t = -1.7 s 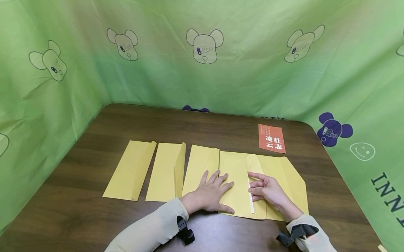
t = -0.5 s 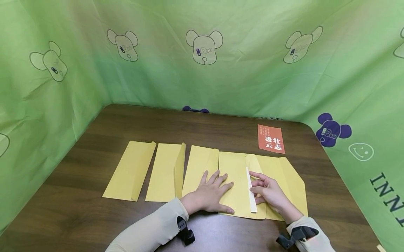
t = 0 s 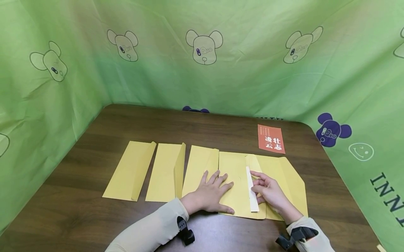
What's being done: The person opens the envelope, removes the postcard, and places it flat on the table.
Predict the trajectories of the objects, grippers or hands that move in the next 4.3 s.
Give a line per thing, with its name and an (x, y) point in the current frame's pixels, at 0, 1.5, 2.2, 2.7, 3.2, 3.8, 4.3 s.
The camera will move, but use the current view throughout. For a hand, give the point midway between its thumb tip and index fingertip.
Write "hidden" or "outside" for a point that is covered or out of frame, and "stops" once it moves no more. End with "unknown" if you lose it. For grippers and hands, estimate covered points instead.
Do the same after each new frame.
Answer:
right hand: (261, 180) (262, 185) (264, 184) (264, 184) (265, 184) (268, 184) (271, 184)

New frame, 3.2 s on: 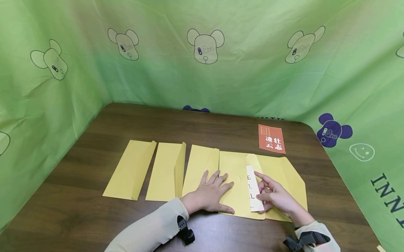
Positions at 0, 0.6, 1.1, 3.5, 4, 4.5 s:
white TIME WILL TELL postcard: (254, 188) (254, 188) (255, 186) (258, 183) stops
right hand: (265, 184) (268, 184) (271, 184) (278, 181) stops

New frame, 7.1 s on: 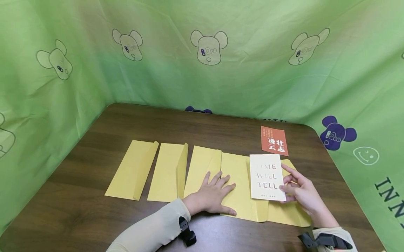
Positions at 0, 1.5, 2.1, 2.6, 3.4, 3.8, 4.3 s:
white TIME WILL TELL postcard: (267, 177) (260, 165) (257, 160) (256, 157) (254, 152) (253, 150) (251, 145)
right hand: (289, 174) (283, 163) (280, 159) (278, 155) (277, 151) (276, 149) (274, 146)

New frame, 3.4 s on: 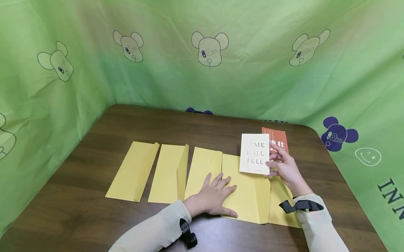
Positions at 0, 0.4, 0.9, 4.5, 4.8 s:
white TIME WILL TELL postcard: (255, 153) (254, 151) (252, 146) (241, 138) (241, 138)
right hand: (278, 152) (278, 150) (275, 147) (265, 144) (267, 144)

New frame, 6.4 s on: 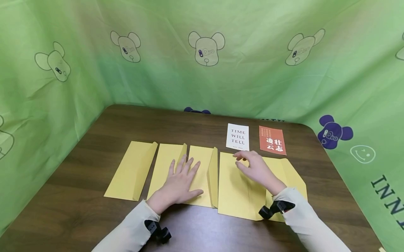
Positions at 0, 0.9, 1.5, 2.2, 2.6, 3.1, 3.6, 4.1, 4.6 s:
left hand: (212, 176) (202, 190) (201, 190) unknown
right hand: (246, 159) (219, 184) (220, 190) (232, 191) (235, 192) (233, 192) (228, 185) (227, 172) (229, 162)

